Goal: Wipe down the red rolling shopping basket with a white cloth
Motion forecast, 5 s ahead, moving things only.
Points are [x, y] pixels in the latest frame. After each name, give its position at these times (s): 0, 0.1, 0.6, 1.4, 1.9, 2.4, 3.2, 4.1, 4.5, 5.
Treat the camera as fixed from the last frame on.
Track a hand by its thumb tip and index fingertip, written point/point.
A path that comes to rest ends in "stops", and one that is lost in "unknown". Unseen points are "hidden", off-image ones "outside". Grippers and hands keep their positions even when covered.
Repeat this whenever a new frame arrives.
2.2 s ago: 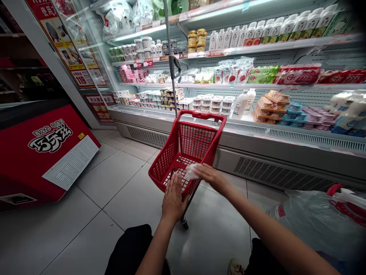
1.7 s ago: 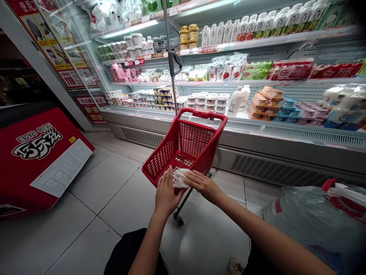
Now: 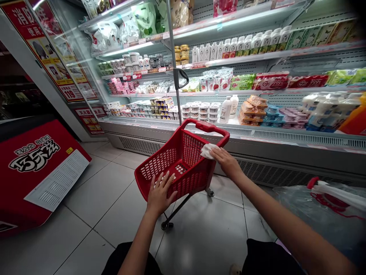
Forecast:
white cloth: [209, 151] [201, 160] [200, 165] [206, 157] [220, 146] [213, 157] [225, 143] [219, 158] [221, 158] [222, 160]
left hand: [177, 190]/[177, 174] [182, 190]/[182, 173] [195, 190]/[192, 172] [192, 188]/[195, 170] [185, 184]/[189, 170] [207, 171]/[211, 154] [213, 170]/[214, 153] [217, 169]/[217, 153] stops
right hand: [219, 159]/[207, 152] [214, 165]/[203, 159] [213, 172]/[202, 166] [216, 166]/[206, 159] [232, 162]/[221, 149] [208, 171]/[213, 159] [210, 156]/[214, 145] [211, 168]/[214, 156] [213, 164]/[222, 156] [213, 166]/[221, 156]

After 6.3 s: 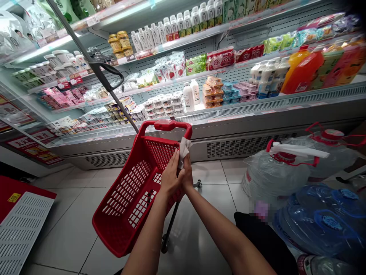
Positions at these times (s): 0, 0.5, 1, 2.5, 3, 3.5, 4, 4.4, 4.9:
red rolling shopping basket: [144, 186] [142, 187] [142, 187] [142, 186] [149, 176] [153, 174] stops
white cloth: [182, 154] [177, 161] [180, 158] [162, 176] [156, 188] [157, 189] [165, 174] [168, 172] [164, 178]
left hand: [184, 168]/[179, 151] [180, 167]/[175, 150] [171, 185]/[167, 168] [164, 192]/[154, 174] [153, 207]/[148, 191] [153, 206]/[146, 191] [154, 206]/[145, 191] [154, 206]/[143, 191] [154, 206]/[141, 192]

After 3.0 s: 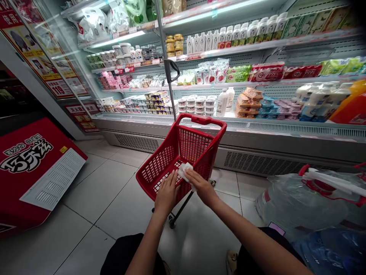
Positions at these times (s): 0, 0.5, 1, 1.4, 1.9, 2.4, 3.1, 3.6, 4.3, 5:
white cloth: [185, 171] [186, 171] [195, 162] [197, 161] [193, 165] [185, 174] [182, 184] [191, 171] [192, 185] [193, 182]
left hand: [178, 185]/[178, 171] [178, 185]/[176, 170] [179, 185]/[175, 170] [179, 185]/[173, 170] [180, 185]/[173, 169] [179, 185]/[173, 169] [179, 191]/[175, 176] [180, 196]/[174, 174] [182, 191]/[182, 175] [186, 193]/[184, 176]
right hand: [198, 181]/[185, 171] [199, 180]/[187, 171] [203, 173]/[193, 164] [206, 170]/[196, 162] [204, 173]/[192, 166] [198, 180]/[186, 174] [190, 188]/[178, 182] [199, 180]/[188, 171] [202, 193]/[189, 186] [207, 189]/[194, 183]

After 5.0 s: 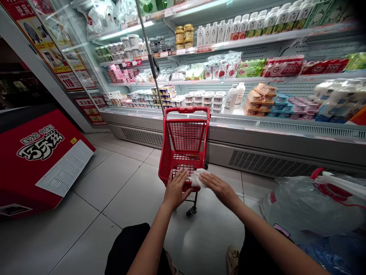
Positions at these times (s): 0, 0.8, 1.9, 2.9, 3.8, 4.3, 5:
red rolling shopping basket: [185, 150] [188, 150] [190, 149] stops
white cloth: [198, 178] [207, 177] [211, 175] [210, 176] [201, 178] [197, 182] [198, 183]
right hand: [212, 186]/[200, 179] [215, 190]/[205, 179] [222, 187]/[209, 175] [225, 189]/[211, 175] [212, 190]/[201, 179] [205, 192]/[194, 181] [204, 193]/[193, 182]

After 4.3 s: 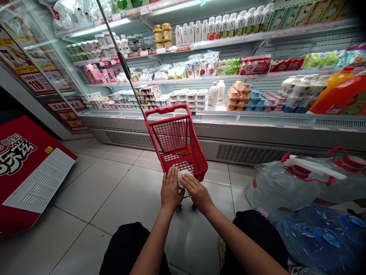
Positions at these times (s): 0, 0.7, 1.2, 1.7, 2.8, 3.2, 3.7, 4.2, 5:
white cloth: [183, 178] [184, 179] [189, 176] [202, 168] [204, 171] [194, 174] [207, 165] [202, 167] [209, 168]
left hand: [180, 186]/[178, 168] [181, 187]/[177, 169] [183, 187]/[180, 170] [179, 190]/[182, 174] [186, 186]/[182, 164] [191, 177]/[191, 160] [189, 175]/[186, 156] [190, 178]/[188, 158] [189, 179]/[189, 158]
right hand: [191, 187]/[180, 178] [190, 188]/[179, 179] [201, 185]/[189, 176] [213, 168]/[202, 168] [214, 180]/[204, 169] [207, 185]/[194, 172] [220, 178]/[209, 162] [205, 173]/[200, 166] [215, 174]/[207, 166]

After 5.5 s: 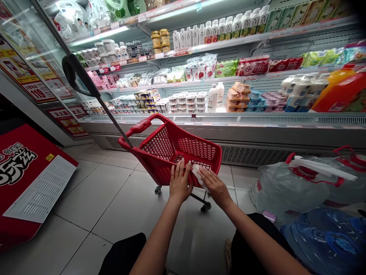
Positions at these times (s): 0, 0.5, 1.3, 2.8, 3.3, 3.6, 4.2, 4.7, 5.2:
white cloth: [198, 174] [196, 171] [194, 169] [213, 166] [175, 166] [197, 166] [186, 166] [181, 166] [188, 165]
left hand: [191, 183]/[190, 162] [193, 181]/[191, 161] [181, 176]/[183, 158] [180, 175]/[181, 157] [173, 174]/[171, 157] [172, 175]/[170, 156] [174, 175]/[172, 155] [174, 175]/[175, 159] [175, 175]/[174, 160]
right hand: [208, 181]/[198, 171] [203, 179]/[194, 167] [205, 176]/[194, 163] [223, 176]/[214, 161] [182, 173]/[174, 162] [205, 175]/[196, 162] [194, 173]/[186, 161] [187, 173]/[179, 162] [197, 171]/[189, 161]

